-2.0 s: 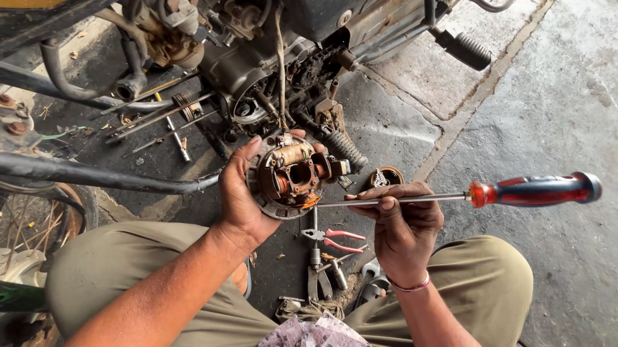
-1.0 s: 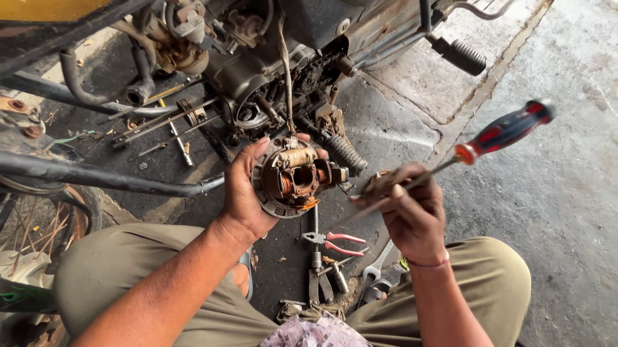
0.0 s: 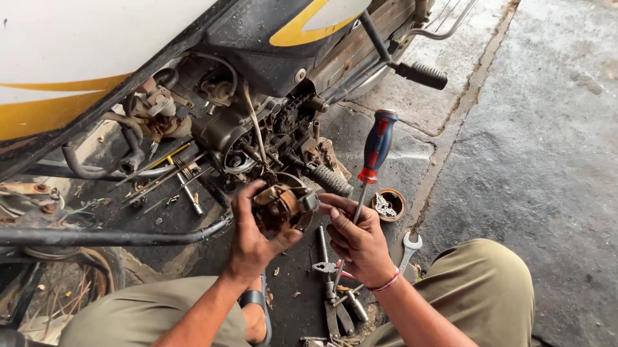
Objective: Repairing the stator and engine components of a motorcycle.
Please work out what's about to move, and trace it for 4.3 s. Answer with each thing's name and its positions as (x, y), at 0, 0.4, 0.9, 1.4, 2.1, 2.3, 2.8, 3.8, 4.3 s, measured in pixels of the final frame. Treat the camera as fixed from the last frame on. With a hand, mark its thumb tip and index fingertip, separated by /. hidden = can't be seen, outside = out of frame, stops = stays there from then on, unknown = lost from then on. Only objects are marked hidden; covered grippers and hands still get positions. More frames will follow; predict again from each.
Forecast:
round metal stator plate with coils: (280, 204) (267, 208) (255, 209) (263, 209) (260, 207) (263, 208) (265, 208) (267, 208) (263, 200)
long screwdriver with red and blue handle: (366, 183) (366, 177) (409, 177) (413, 177) (417, 241) (392, 264) (391, 251) (398, 233) (442, 232)
left hand: (296, 234)/(259, 181) (232, 221)/(278, 187) (194, 210)/(268, 187) (210, 215)/(277, 189) (204, 209)/(273, 187) (207, 209)/(276, 188) (214, 215)/(277, 189) (217, 213)/(279, 191) (223, 200)/(261, 177)
right hand: (334, 211)/(322, 198) (344, 216)/(329, 213) (373, 200)/(361, 209) (375, 198)/(363, 207) (344, 230)/(326, 230) (315, 241)/(304, 231) (312, 233)/(301, 234) (347, 213)/(325, 212) (387, 195)/(382, 190)

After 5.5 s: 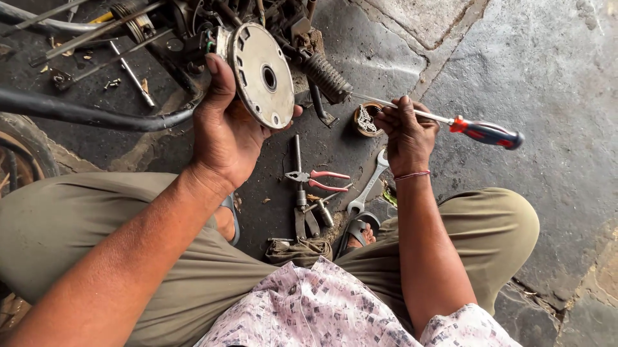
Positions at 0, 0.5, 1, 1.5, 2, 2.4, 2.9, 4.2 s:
round metal stator plate with coils: (259, 77) (258, 77) (259, 77) (259, 76) (256, 77) (254, 84) (263, 100) (249, 82)
long screwdriver with red and blue handle: (451, 122) (435, 135) (444, 133) (453, 130) (456, 120) (411, 134) (344, 175) (343, 159)
olive-brown cloth rag: (299, 252) (299, 252) (299, 252) (299, 252) (299, 252) (299, 252) (299, 252) (286, 244)
left hand: (210, 64)/(260, 48) (212, 65)/(261, 50) (215, 66)/(267, 50) (215, 66)/(264, 50) (213, 68)/(262, 51) (215, 72)/(253, 55) (223, 90)/(251, 90) (210, 80)/(257, 60)
right hand: (407, 99)/(399, 101) (391, 103)/(388, 97) (412, 106)/(404, 99) (403, 107)/(398, 101) (413, 102)/(413, 102) (382, 102)/(383, 97) (358, 178)/(364, 181) (301, 231)/(294, 220)

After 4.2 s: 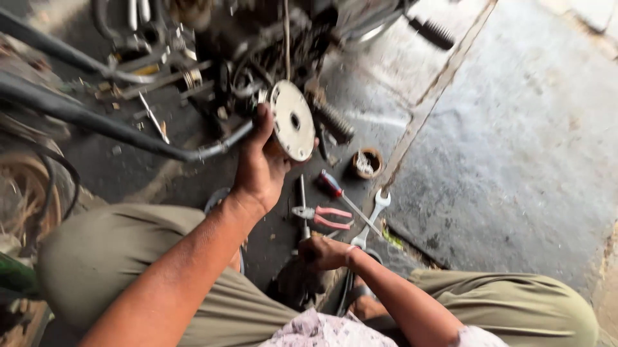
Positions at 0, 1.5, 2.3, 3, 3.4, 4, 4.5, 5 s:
round metal stator plate with coils: (290, 121) (288, 133) (282, 126) (276, 132) (277, 129) (290, 122) (287, 117) (290, 126)
olive-brown cloth rag: (297, 280) (324, 138) (310, 131) (352, 146) (326, 174) (319, 147) (311, 138) (337, 126)
left hand: (266, 117)/(293, 107) (251, 119)/(286, 121) (241, 110)/(278, 118) (231, 107)/(263, 105) (232, 100)/(259, 97) (269, 105)/(292, 105) (271, 107)/(292, 111) (293, 123)/(284, 99)
right hand: (310, 268)/(303, 258) (288, 172)/(286, 150) (281, 154)/(281, 122) (365, 129)/(340, 127) (325, 156)/(316, 152) (290, 165)/(295, 155) (287, 157)/(293, 148) (357, 117)/(327, 107)

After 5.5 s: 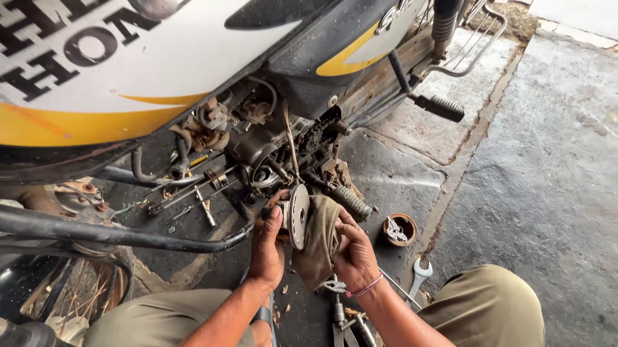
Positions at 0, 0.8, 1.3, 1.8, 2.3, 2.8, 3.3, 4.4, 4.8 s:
round metal stator plate with coils: (295, 217) (305, 204) (315, 200) (333, 200) (346, 186) (342, 187) (340, 185) (302, 188) (302, 188)
olive-brown cloth rag: (317, 241) (328, 213) (342, 233) (364, 283) (355, 266) (364, 267) (441, 242) (452, 273) (394, 260)
left hand: (276, 211)/(288, 191) (312, 204)/(304, 186) (321, 214)/(304, 187) (364, 214)/(320, 186) (361, 201)/(328, 172) (360, 207)/(333, 172) (350, 217)/(352, 180) (384, 231)/(363, 206) (407, 298)/(413, 300)
right hand: (337, 224)/(334, 203) (332, 206)/(324, 183) (327, 186)/(313, 190) (345, 244)/(344, 227) (352, 217)/(356, 192) (357, 222)/(365, 197) (500, 249)/(478, 225) (489, 289)/(444, 254) (403, 246)/(395, 228)

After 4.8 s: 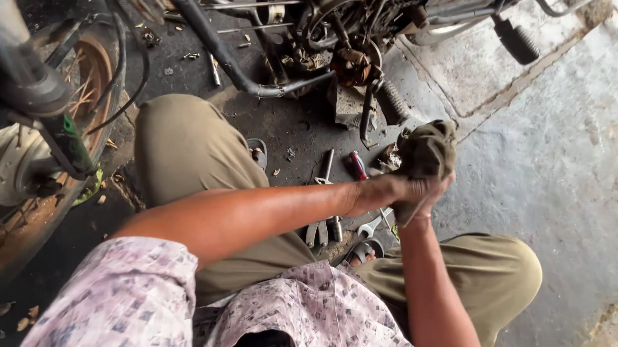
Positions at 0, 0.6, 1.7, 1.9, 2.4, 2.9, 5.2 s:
round metal stator plate with coils: (353, 64) (353, 64) (407, 67) (413, 65) (355, 64) (353, 55) hidden
olive-brown cloth rag: (425, 162) (377, 149) (302, 170) (298, 166) (276, 171) (278, 174) (300, 177)
left hand: (431, 193)/(423, 200) (369, 160)/(367, 154) (316, 207)/(322, 202) (316, 205)/(321, 201) (295, 202)/(304, 198) (292, 198)/(297, 196) (318, 182)/(296, 169)
right hand: (442, 151)/(433, 136) (389, 158)/(387, 130) (420, 76)/(425, 48) (427, 72)/(429, 45) (372, 76)/(376, 40) (364, 66)/(369, 31) unknown

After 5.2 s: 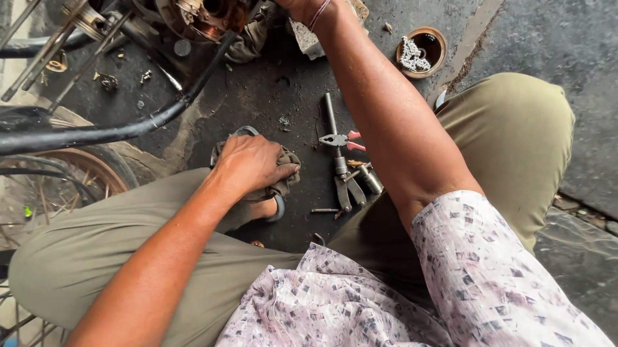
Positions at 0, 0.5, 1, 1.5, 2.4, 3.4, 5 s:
round metal stator plate with coils: hidden (195, 8) outside outside outside outside outside
olive-brown cloth rag: (275, 172) (279, 166) (276, 166) (276, 172) (270, 168) (279, 109) (436, 187)
left hand: (296, 169)/(270, 162) (299, 165)/(273, 159) (299, 165)/(278, 154) (298, 167)/(281, 155) (297, 165)/(278, 154) (265, 87)/(258, 82) (504, 98)/(497, 75)

